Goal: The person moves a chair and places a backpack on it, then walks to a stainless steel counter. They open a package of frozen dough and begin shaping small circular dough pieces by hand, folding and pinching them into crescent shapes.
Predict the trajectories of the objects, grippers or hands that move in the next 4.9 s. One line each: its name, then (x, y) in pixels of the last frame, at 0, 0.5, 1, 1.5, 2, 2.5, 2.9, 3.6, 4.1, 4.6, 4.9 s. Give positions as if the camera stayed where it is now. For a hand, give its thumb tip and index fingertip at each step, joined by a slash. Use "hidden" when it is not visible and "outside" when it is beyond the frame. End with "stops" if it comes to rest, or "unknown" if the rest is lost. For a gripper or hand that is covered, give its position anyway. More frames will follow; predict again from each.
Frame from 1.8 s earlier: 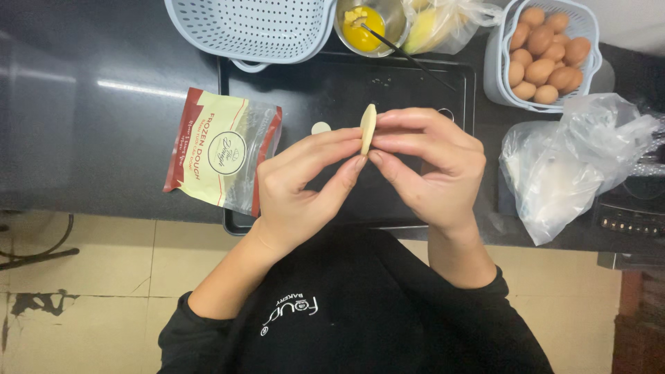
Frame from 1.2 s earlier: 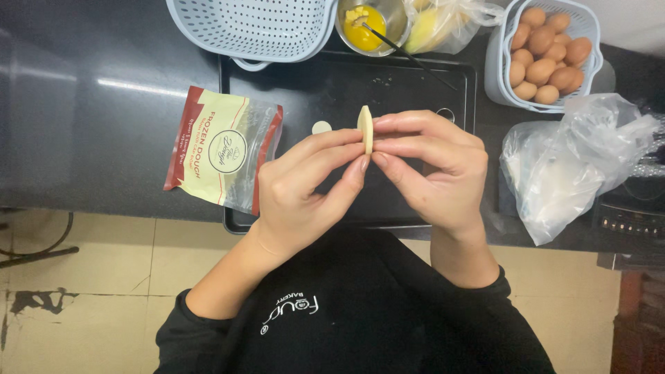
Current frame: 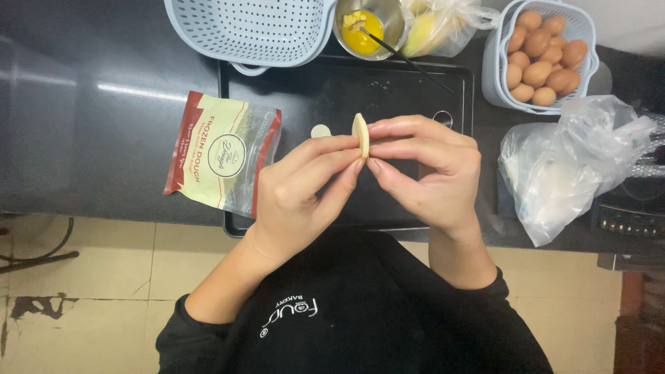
stack of round dough wrappers: (361, 135) (361, 136) (360, 137) (361, 137) (362, 137) (356, 129) (353, 129) (344, 151) (352, 142) (350, 147) (348, 150)
left hand: (357, 163)/(357, 149) (358, 165)/(358, 149) (357, 167)/(358, 148) (357, 168)/(357, 151) (357, 168)/(358, 150) (360, 161)/(353, 148) (355, 159)/(351, 144) (352, 175)/(343, 163) (355, 164)/(357, 148) (356, 164)/(353, 154) (354, 172)/(353, 161)
right hand: (374, 161)/(373, 145) (374, 160)/(373, 144) (375, 162)/(372, 146) (374, 159)/(374, 146) (374, 159)/(374, 144) (369, 153)/(370, 140) (364, 153)/(367, 138) (358, 172)/(361, 162) (355, 175)/(358, 138) (370, 147)/(360, 141) (364, 149)/(357, 138)

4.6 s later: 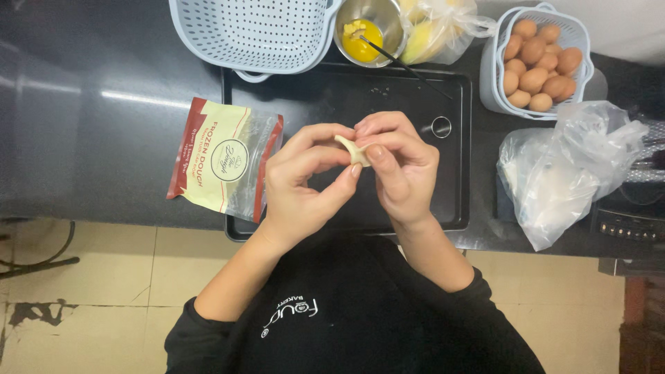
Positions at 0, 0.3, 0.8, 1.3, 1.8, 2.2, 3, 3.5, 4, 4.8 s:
stack of round dough wrappers: (351, 150) (349, 153) (322, 144) (347, 140) (344, 138) (343, 139) (345, 142) (347, 142) (342, 147) (340, 148)
thin round dough wrapper: hidden hidden (355, 140) (340, 144) (320, 149) stops
left hand: (357, 166)/(354, 156) (355, 174)/(353, 163) (317, 152)/(314, 156) (349, 168)/(347, 150) (346, 168)/(344, 150) (345, 168)/(343, 153) (346, 169)/(343, 156) stops
right hand: (370, 150)/(360, 144) (364, 152)/(358, 142) (369, 145)/(373, 123) (366, 163)/(363, 153) (363, 160)/(362, 150) (361, 160)/(360, 151) (361, 163)/(360, 153) (364, 163)/(363, 154) (362, 167)/(360, 153) (351, 175)/(354, 148)

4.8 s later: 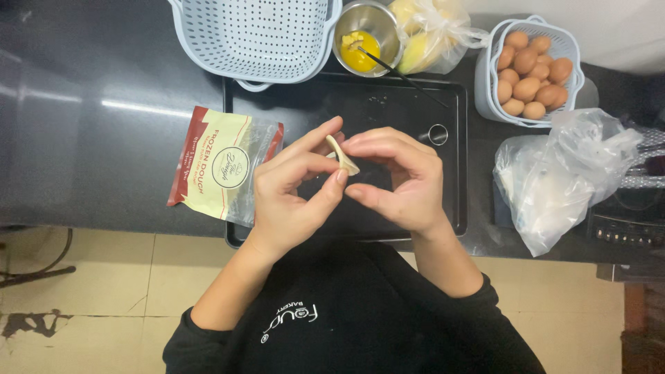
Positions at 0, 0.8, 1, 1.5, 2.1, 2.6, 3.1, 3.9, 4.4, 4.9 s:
stack of round dough wrappers: (340, 154) (323, 149) (347, 151) (345, 158) (343, 165) (346, 169) (344, 168) (343, 172) (343, 173) (344, 163)
thin round dough wrapper: (351, 167) (359, 132) (354, 134) (339, 142) stops
left hand: (344, 176)/(342, 166) (319, 166)/(314, 165) (341, 174)/(337, 166) (346, 182)/(343, 169) (346, 187)/(341, 178) (345, 191)/(342, 183) (346, 188)/(341, 182) (344, 193)/(340, 187) (345, 193)/(340, 187) (350, 182)/(339, 172)
right hand: (350, 180)/(353, 154) (366, 148)/(371, 128) (359, 170)/(362, 156) (361, 174)/(358, 165) (361, 182)/(356, 174) (362, 185)/(357, 174) (361, 183)/(357, 174) (357, 187)/(355, 178) (357, 187)/(355, 179) (360, 184)/(356, 165)

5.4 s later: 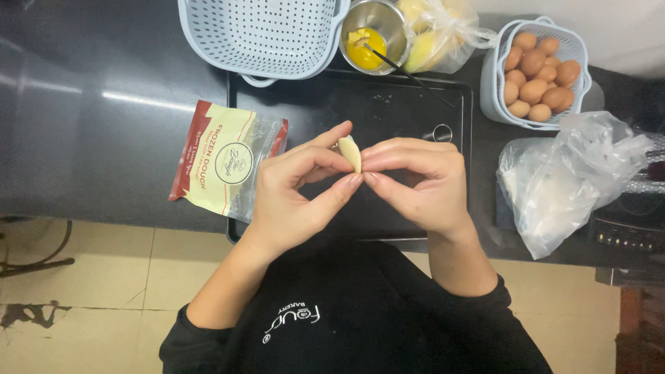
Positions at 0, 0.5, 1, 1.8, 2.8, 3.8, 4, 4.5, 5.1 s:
stack of round dough wrappers: (350, 154) (350, 153) (349, 155) (347, 155) (346, 161) (341, 161) (342, 163) (342, 167) (342, 169)
left hand: (354, 179)/(348, 167) (353, 180)/(350, 164) (351, 182)/(349, 167) (351, 180)/(347, 167) (348, 186)/(344, 173) (347, 186)/(340, 175) (346, 187)/(339, 177) (345, 188)/(339, 182) (348, 189)/(338, 185)
right hand: (368, 175)/(364, 163) (369, 173)/(367, 161) (367, 174)/(366, 162) (367, 175)/(364, 162) (365, 180)/(361, 168) (364, 178)/(357, 165) (363, 181)/(357, 169) stops

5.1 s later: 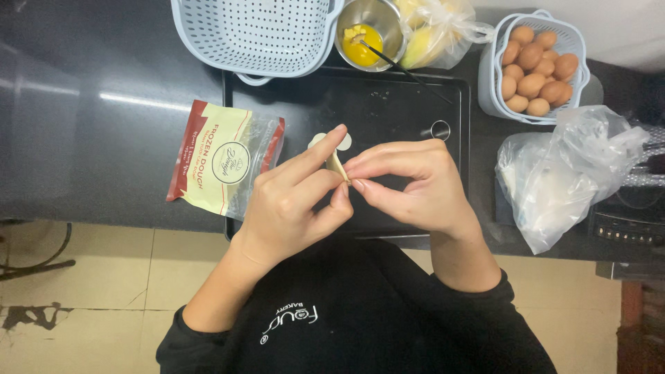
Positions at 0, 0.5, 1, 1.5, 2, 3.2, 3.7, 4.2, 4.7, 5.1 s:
stack of round dough wrappers: (338, 167) (338, 169) (340, 161) (338, 156) (336, 155) (334, 161) (335, 161) (335, 162) (333, 152) (341, 153)
left hand: (344, 188)/(334, 183) (344, 191)/(335, 185) (345, 182)/(341, 172) (341, 181)/(339, 167) (340, 181)/(337, 167) (339, 186)/(334, 177) (341, 186)/(335, 177) (342, 188)/(336, 178) (341, 179)/(334, 169) (335, 177)/(328, 170)
right hand: (360, 183)/(352, 172) (358, 185)/(352, 176) (358, 181)/(356, 163) (362, 178)/(358, 167) (358, 178)/(357, 165) (359, 180)/(354, 169) (360, 180)/(353, 167) (359, 182)/(354, 170) (356, 174)/(349, 162) (356, 170)/(353, 160)

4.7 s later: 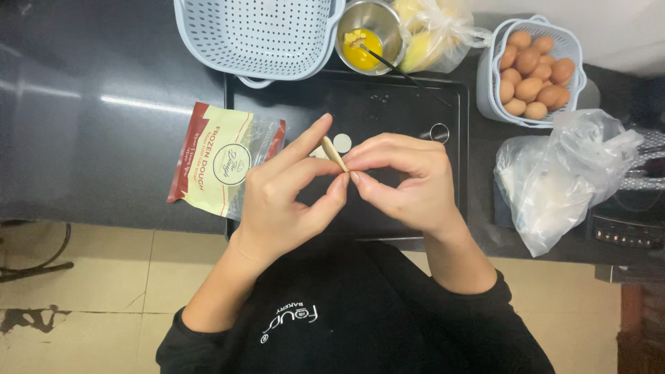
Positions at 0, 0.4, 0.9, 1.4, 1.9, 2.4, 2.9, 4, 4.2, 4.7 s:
stack of round dough wrappers: (334, 153) (341, 154) (337, 149) (330, 143) (351, 136) (346, 143) (339, 151) (338, 157) stops
thin round dough wrapper: hidden (348, 169) (347, 164) (366, 148) (319, 188) stops
left hand: (342, 180)/(334, 169) (336, 177)/(329, 171) (346, 169)/(339, 159) (323, 157)/(323, 148) (344, 164)/(347, 147) (344, 170)/(345, 161) (344, 175)/(343, 166) (347, 181)/(343, 173) stops
right hand: (356, 175)/(349, 163) (356, 171)/(353, 160) (349, 166)/(354, 159) (384, 141)/(389, 133) (359, 159)/(360, 147) (360, 166)/(359, 154) (360, 170)/(357, 160) (358, 178)/(356, 166) stops

